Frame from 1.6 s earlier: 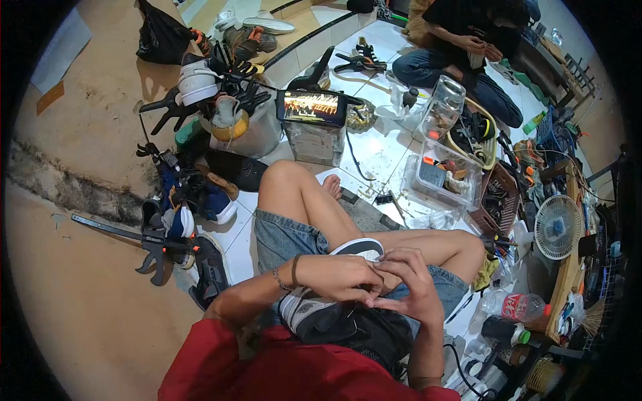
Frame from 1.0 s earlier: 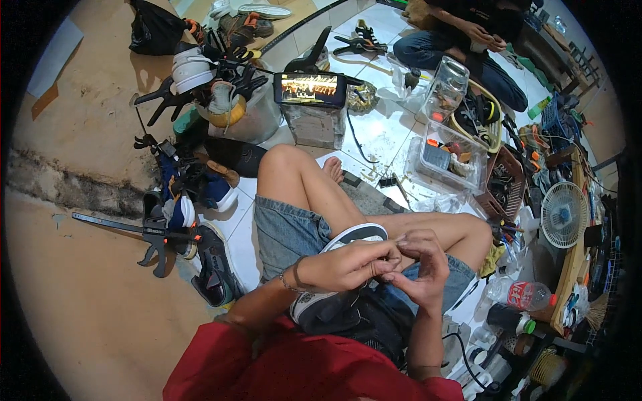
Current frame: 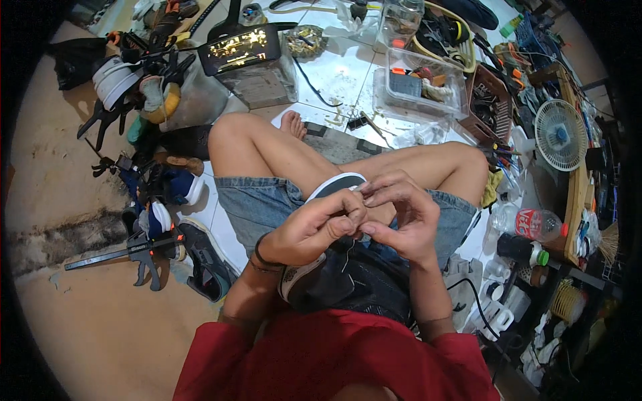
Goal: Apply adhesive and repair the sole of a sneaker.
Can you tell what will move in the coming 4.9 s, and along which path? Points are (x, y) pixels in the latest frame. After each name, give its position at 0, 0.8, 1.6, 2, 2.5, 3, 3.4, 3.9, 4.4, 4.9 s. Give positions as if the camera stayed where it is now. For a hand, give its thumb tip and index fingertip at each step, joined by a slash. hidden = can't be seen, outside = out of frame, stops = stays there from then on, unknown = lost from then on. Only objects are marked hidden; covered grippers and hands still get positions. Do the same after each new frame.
black and white high-top sneaker: (319, 263) (318, 246) (324, 246) (350, 265) (368, 279) (360, 260) (360, 256) (359, 251) (342, 237) (331, 228)
left hand: (353, 225)/(353, 228) (280, 179)/(269, 162) (304, 200)/(321, 174) (318, 212)/(366, 205) (330, 215)/(389, 216) (301, 212)/(351, 212) (294, 200)/(345, 202) (312, 205)/(359, 208) (325, 202)/(354, 199) (335, 207)/(342, 187)
right hand: (361, 226)/(371, 199) (351, 219)/(345, 193) (345, 228)/(330, 218) (371, 243)/(365, 229) (393, 274)/(396, 245) (433, 323)/(439, 242) (447, 270)/(442, 181) (465, 261)/(437, 187) (409, 176)/(397, 166) (372, 172)/(364, 166)

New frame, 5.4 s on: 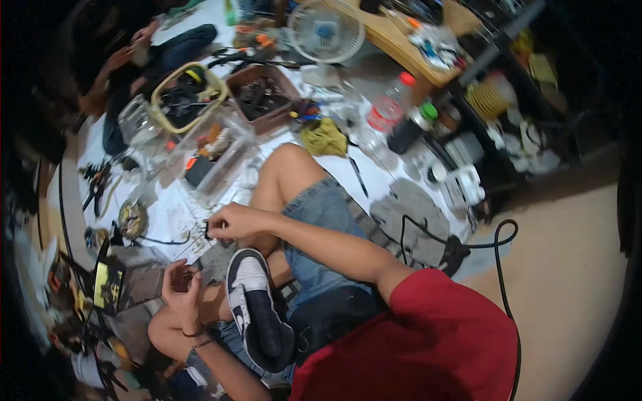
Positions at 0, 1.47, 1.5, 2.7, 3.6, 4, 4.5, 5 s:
left hand: (200, 275)/(189, 264) (228, 268)/(203, 239) (228, 268)/(203, 239) (237, 276)/(200, 240) (270, 344)/(302, 329) (159, 239)/(163, 236) (195, 231)/(199, 235) (193, 236)/(196, 239)
right hand: (214, 234)/(217, 232) (214, 239)/(213, 230) (214, 239)/(213, 230) (219, 233)/(223, 230) (219, 232)/(223, 236) (233, 177)/(236, 180) (255, 206)/(257, 202) (227, 212)/(228, 208)

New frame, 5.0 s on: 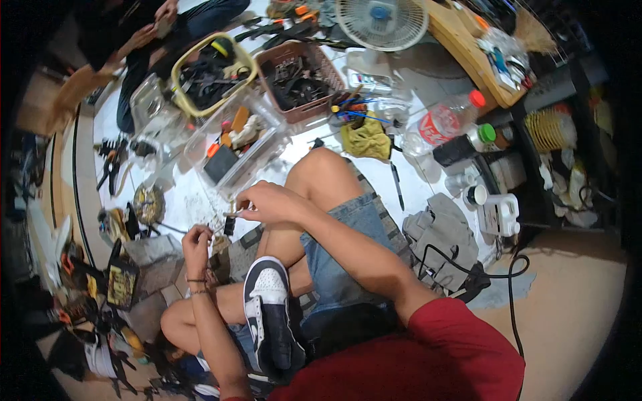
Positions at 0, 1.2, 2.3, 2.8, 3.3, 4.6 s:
clear unlabelled plastic bottle: (426, 167) (426, 167) (526, 225) (530, 231) (536, 234) (505, 200)
right hand: (243, 217)/(244, 209) (386, 117)/(402, 107) unknown

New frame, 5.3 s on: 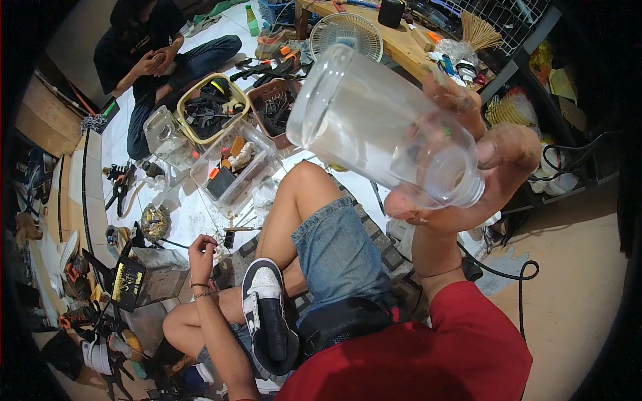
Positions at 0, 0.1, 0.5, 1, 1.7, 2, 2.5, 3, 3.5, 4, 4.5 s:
clear unlabelled plastic bottle: (379, 122) (378, 120) (397, 137) (402, 165) (402, 169) stops
small cotton swab: hidden hidden hidden hidden hidden hidden hidden (217, 232) (210, 239) (204, 238) (210, 252)
left hand: (211, 242)/(213, 243) (211, 242)/(214, 243) (210, 240)/(213, 242) (215, 244)/(217, 242) (227, 248)/(224, 242) (225, 242)/(224, 239) (218, 244)/(219, 242) (216, 233)/(216, 234) (208, 240)/(217, 243) (203, 239)/(204, 250) (196, 246)/(207, 248)
right hand: (396, 192)/(483, 125) (391, 182)/(477, 121) (389, 149)/(408, 134) (401, 171)/(417, 163) (277, 207)/(271, 202) (271, 203)/(276, 192) (252, 211)/(252, 209) (221, 238)/(227, 237) (214, 240)/(225, 244) (210, 238)/(221, 249) (208, 241)/(220, 250)

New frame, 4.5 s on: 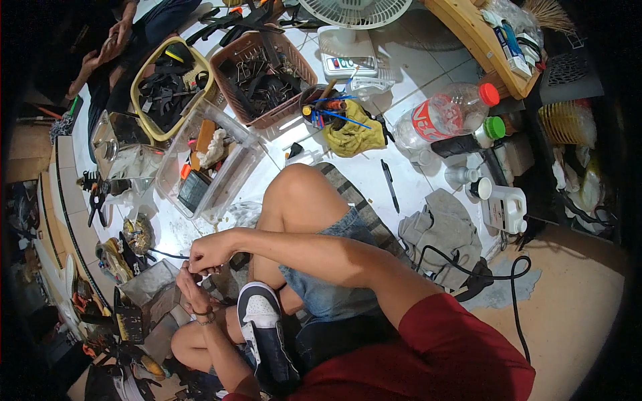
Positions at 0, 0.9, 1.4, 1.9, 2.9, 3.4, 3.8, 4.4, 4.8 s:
small clear bottle with black label: hidden hidden hidden (308, 134) (192, 374) (216, 353) (216, 366) outside outside
small cotton swab: (198, 276) (189, 267) (185, 279) (175, 280) (178, 272) (179, 270) (178, 269) (180, 265) (178, 269)
left hand: (182, 269)/(194, 262) (192, 276)/(189, 260) (178, 284)/(191, 276) (173, 283)/(187, 289) (176, 274)/(190, 285) (177, 274)/(192, 281) (178, 274)/(192, 280) (180, 270)/(192, 275) (177, 274)/(191, 280)
right hand: (191, 272)/(207, 277) (253, 147)/(261, 156) (281, 136)/(279, 125) (326, 151)/(334, 129) (228, 372)/(195, 397) (202, 354)/(184, 320) (204, 364)/(185, 345) outside/(168, 393) unknown

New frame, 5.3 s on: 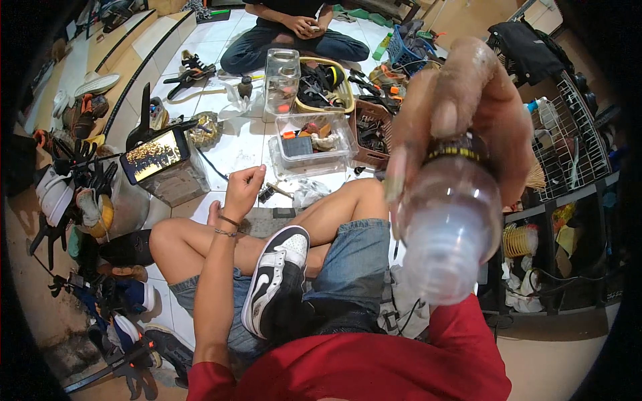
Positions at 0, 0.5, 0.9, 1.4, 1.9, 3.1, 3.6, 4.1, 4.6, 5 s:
small clear bottle with black label: (449, 216) (482, 236) (510, 235) (522, 210) (537, 205) (366, 147) (348, 159) (344, 167) stops
right hand: (508, 168)/(429, 74) (486, 61)/(440, 105) (473, 43)/(423, 77) (469, 21)/(415, 49) (474, 14)/(417, 37) (365, 129)/(358, 138) (342, 167)/(344, 152) (347, 177)/(347, 162) stops

